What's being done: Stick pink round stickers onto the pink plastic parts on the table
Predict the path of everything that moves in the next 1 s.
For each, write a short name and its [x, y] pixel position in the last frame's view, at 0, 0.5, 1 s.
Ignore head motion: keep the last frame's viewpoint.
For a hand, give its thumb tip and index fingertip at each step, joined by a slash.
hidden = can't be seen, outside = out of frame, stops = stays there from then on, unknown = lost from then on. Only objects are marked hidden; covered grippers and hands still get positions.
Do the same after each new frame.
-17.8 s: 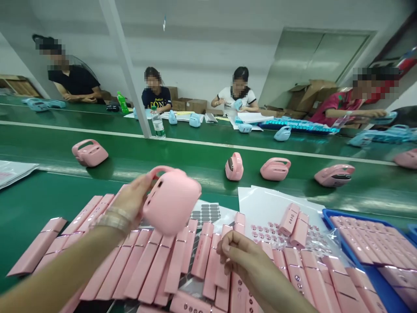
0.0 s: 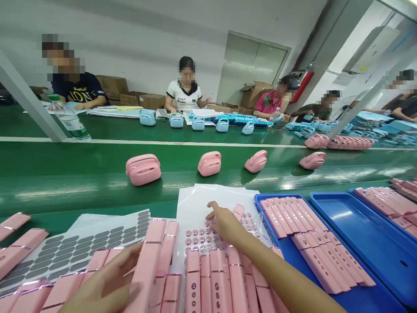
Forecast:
long pink plastic microphone shell: [147, 265] [146, 296] outside
right hand: [211, 224]/[206, 208] [203, 219]/[202, 213] [170, 270]/[185, 239]

